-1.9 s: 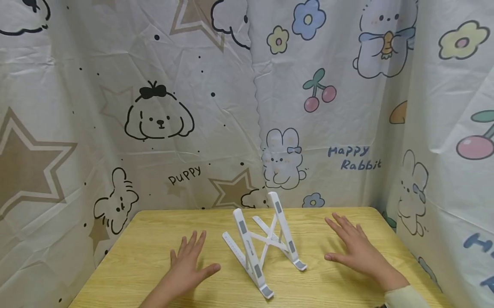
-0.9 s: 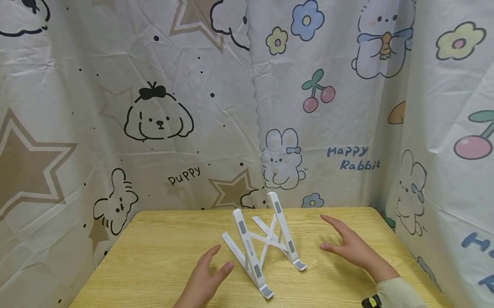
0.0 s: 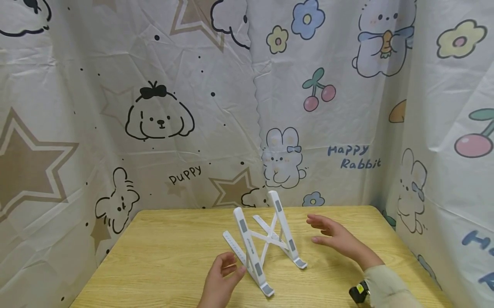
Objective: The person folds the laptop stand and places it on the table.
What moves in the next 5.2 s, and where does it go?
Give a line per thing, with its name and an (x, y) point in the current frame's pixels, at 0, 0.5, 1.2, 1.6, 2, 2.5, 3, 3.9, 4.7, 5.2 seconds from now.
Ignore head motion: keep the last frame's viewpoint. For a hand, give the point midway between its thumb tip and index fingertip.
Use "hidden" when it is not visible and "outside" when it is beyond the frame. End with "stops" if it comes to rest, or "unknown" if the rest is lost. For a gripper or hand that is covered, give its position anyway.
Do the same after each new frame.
left hand: (240, 257) (245, 259) (251, 260) (252, 260) (254, 260) (254, 258) (251, 252) (245, 248) stops
right hand: (307, 224) (300, 225) (291, 231) (288, 233) (287, 233) (291, 236) (292, 241) (290, 246) stops

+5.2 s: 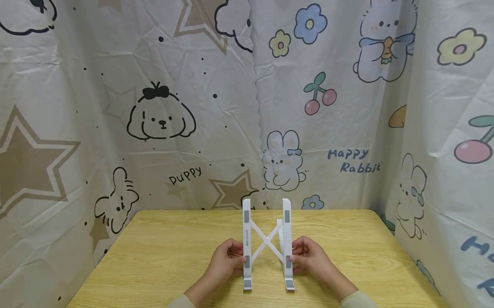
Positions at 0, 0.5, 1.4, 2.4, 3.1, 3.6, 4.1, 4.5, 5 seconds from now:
left hand: (246, 251) (247, 251) (249, 249) (253, 248) (256, 247) (258, 247) stops
right hand: (288, 249) (287, 249) (284, 249) (282, 248) (281, 248) (280, 248) (278, 248) stops

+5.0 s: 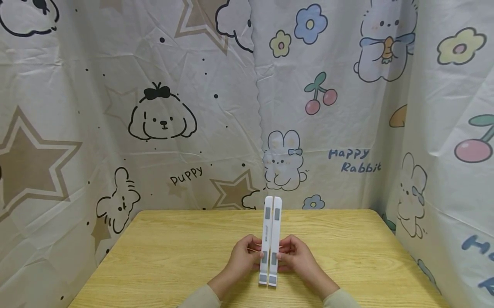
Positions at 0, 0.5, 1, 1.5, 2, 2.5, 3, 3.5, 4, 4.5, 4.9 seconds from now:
white folding laptop stand: (271, 240) (271, 240) (271, 240) (270, 241) (270, 241) (272, 241) (278, 242) (278, 242) (283, 244) (283, 243) (286, 245)
left hand: (263, 247) (263, 247) (264, 249) (264, 263) (263, 266) (263, 265) (264, 264) (265, 265) (264, 263) (269, 271) (269, 268)
right hand: (275, 247) (275, 247) (277, 242) (285, 211) (274, 197) (277, 200) (284, 202) (283, 200) (291, 205) (290, 204) (296, 209)

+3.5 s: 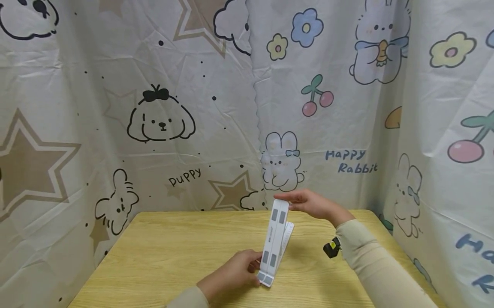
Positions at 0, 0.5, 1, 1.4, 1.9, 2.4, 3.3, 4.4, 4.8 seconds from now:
left hand: (263, 266) (263, 264) (267, 271) (267, 268) (265, 269) (259, 257) (249, 249) (280, 216) (289, 210)
right hand: (280, 201) (289, 206) (288, 205) (294, 210) (297, 211) (297, 213) (285, 211) (297, 223) (302, 235)

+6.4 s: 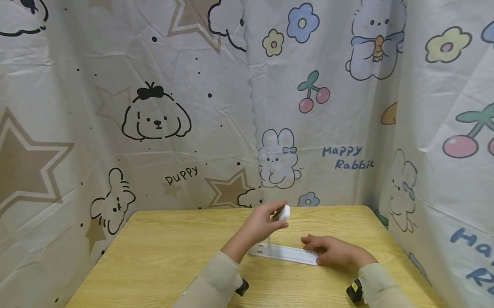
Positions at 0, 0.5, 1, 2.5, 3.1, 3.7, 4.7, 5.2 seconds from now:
white folding laptop stand: (273, 246) (274, 246) (275, 246) (275, 245) (272, 245) (268, 244) (262, 242) (262, 242)
left hand: (286, 210) (285, 210) (285, 209) (281, 210) (277, 210) (273, 210) (265, 211) (262, 211)
right hand: (306, 252) (308, 254) (307, 255) (296, 263) (286, 265) (279, 266) (268, 269) (271, 259)

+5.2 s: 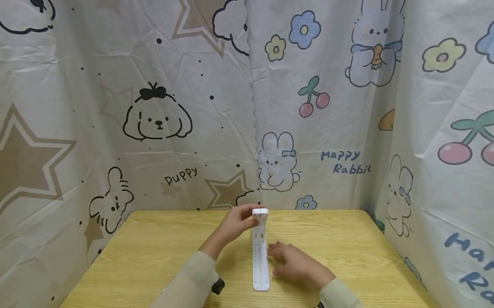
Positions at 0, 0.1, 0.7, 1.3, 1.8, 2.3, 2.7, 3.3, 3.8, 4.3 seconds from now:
left hand: (261, 213) (258, 213) (249, 227) (253, 235) (254, 242) (254, 241) (255, 240) (254, 236) (254, 226) (257, 226)
right hand: (269, 261) (269, 256) (267, 237) (264, 238) (263, 240) (263, 238) (264, 238) (263, 237) (261, 228) (260, 225)

